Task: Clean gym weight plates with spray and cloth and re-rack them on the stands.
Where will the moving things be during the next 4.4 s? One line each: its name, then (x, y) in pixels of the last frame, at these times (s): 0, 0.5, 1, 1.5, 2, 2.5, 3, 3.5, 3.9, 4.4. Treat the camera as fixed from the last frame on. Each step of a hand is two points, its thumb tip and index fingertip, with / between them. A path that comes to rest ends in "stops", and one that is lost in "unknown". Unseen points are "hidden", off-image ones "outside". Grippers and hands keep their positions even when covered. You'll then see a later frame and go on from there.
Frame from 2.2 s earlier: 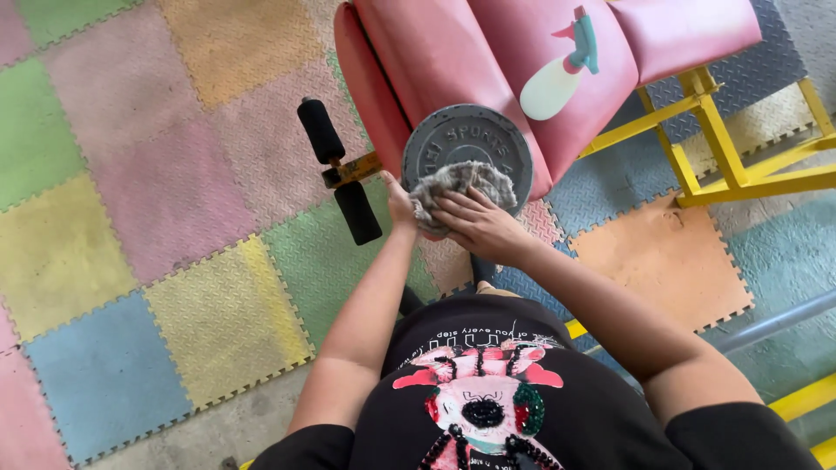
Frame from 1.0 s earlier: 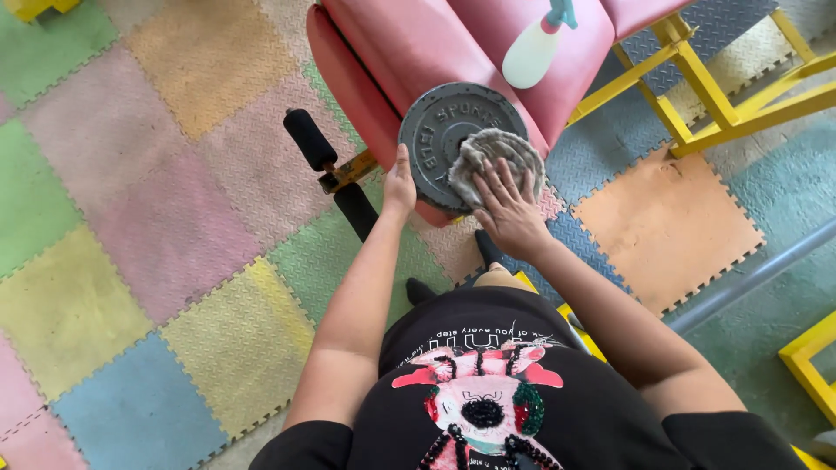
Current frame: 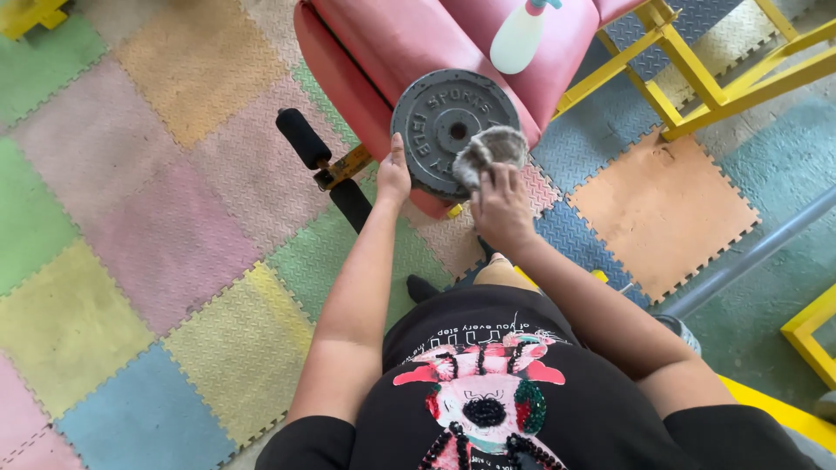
round grey cleaning cloth: (490, 155) (472, 169) (493, 97) (428, 87) (451, 141) (553, 106) (509, 144) (453, 75) (450, 149) (512, 77)
left hand: (396, 136)/(409, 153) (399, 138)/(407, 150) (396, 137)/(403, 150) (392, 136)/(404, 142) (390, 140)/(422, 143) (393, 137)/(412, 141) (393, 139)/(411, 145) (382, 148)/(393, 155) (374, 150)/(410, 142) (392, 135)/(411, 136)
right hand: (474, 191)/(487, 166) (467, 198)/(465, 174) (515, 112)/(506, 100) (432, 91)/(429, 84) (463, 176)/(453, 163) (571, 94)/(561, 99) (523, 177)/(514, 148) (437, 99)/(427, 64) (464, 191)/(437, 172) (548, 46)/(527, 61)

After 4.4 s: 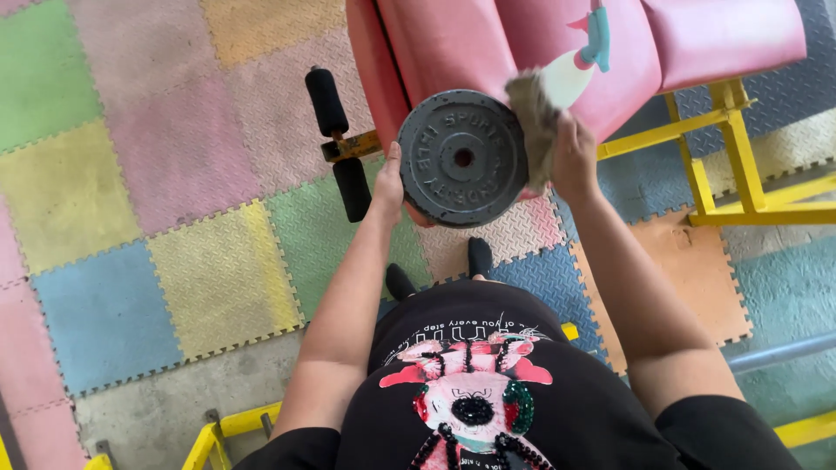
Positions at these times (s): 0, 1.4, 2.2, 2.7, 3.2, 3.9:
grey Sports Authority weight plate: (462, 158) (464, 159) (521, 207) (479, 176) (463, 160) (463, 165)
round grey cleaning cloth: (536, 124) (454, 33) stops
left hand: (392, 143)/(414, 148) (402, 125)/(410, 155) (424, 224)/(438, 193) (412, 166)/(434, 160) (410, 135)/(423, 134) (408, 138)/(417, 144)
right hand: (568, 114)/(546, 119) (532, 133)/(504, 162) (593, 133)/(585, 167) (544, 118)/(522, 85) (501, 129)/(501, 108) (510, 121)/(509, 110)

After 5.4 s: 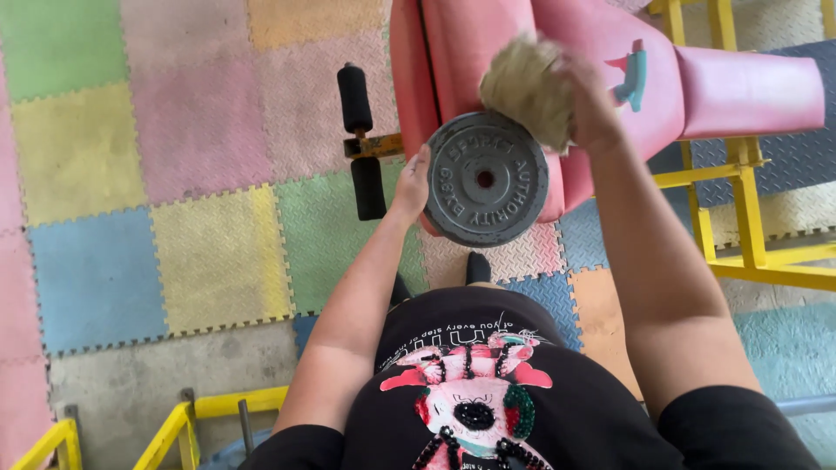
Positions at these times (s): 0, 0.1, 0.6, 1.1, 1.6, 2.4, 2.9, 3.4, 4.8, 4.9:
round grey cleaning cloth: (529, 91) (508, 113) (482, 214) (539, 183) (491, 152) (519, 132) (493, 178) (505, 199) (498, 35) (498, 35)
left hand: (423, 149)/(440, 154) (418, 148)/(438, 157) (425, 153)/(438, 156) (422, 151)/(440, 157) (403, 154)/(420, 150) (423, 154)/(434, 166) (421, 153)/(434, 165) (423, 155)/(435, 162) (426, 153)/(427, 171) (426, 153)/(426, 175)
right hand: (565, 61)/(541, 55) (513, 114)/(506, 99) (452, 259)/(444, 223) (539, 200)/(529, 181) (458, 186)/(439, 160) (471, 135)/(495, 96) (439, 190)/(450, 168) (478, 238)/(483, 230) (512, 93)/(523, 68) (524, 128)/(542, 120)

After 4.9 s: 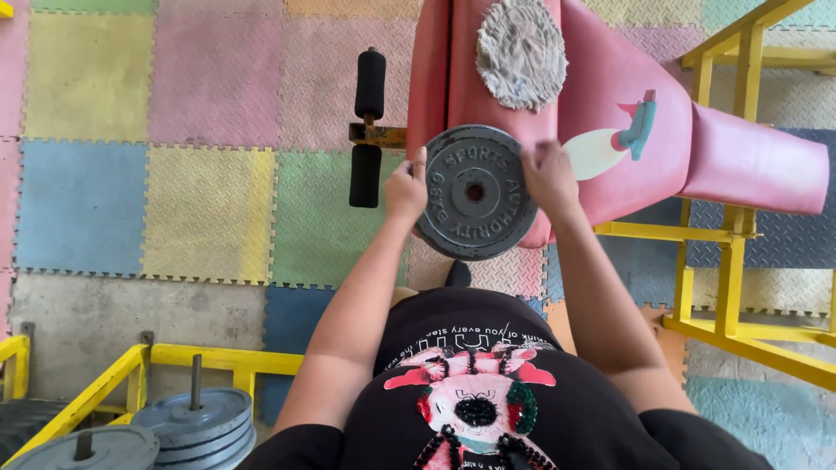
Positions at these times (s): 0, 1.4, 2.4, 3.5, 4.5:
grey Sports Authority weight plate: (474, 192) (476, 189) (308, 306) (215, 455) outside
left hand: (422, 151)/(419, 173) (436, 158)/(429, 175) (260, 342)/(283, 339) outside outside
right hand: (523, 148)/(543, 144) (524, 175)/(521, 190) (300, 262)/(319, 254) (162, 453)/(184, 426) outside

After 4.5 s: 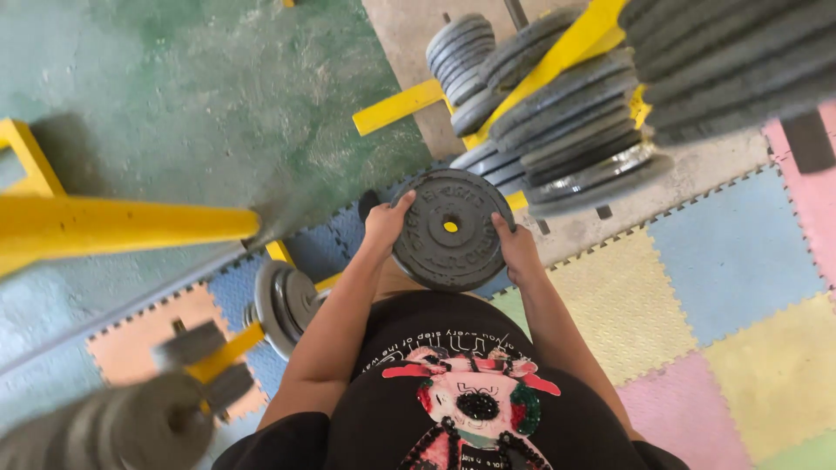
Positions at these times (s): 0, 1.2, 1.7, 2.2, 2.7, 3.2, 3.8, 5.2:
grey Sports Authority weight plate: (451, 228) outside outside outside outside outside outside outside
left hand: (411, 193)/(407, 208) outside outside outside outside outside outside outside
right hand: (498, 215)/(489, 224) outside outside outside outside outside outside outside

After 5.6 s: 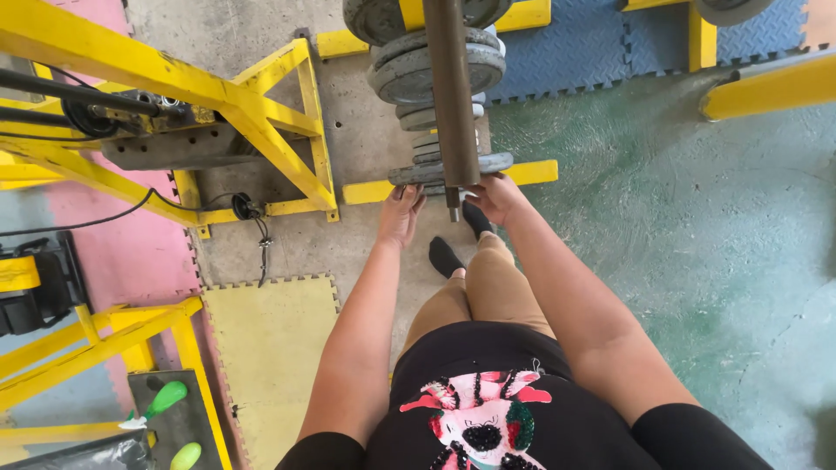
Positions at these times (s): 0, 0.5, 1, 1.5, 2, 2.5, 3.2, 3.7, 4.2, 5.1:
grey Sports Authority weight plate: (451, 170) (443, 139) (430, 54) (431, 108) stops
chipped grey weight plate: outside outside outside outside outside outside (433, 50) (441, 112) (454, 199) (528, 285)
left hand: (410, 188)/(411, 177) (404, 170)/(405, 160) (390, 112)/(393, 104) (390, 111)/(361, 109) (329, 27)/outside outside (339, 78)/(293, 43) (361, 141)/(330, 97) (385, 225)/(357, 196) (497, 251)/(490, 254)
right hand: (476, 180)/(471, 168) (467, 163)/(463, 152) (452, 109)/(448, 96) (471, 117)/(466, 122) outside outside (527, 84)/(585, 41) (501, 147)/(528, 103) (518, 242)/(543, 193) (585, 284)/(568, 284)

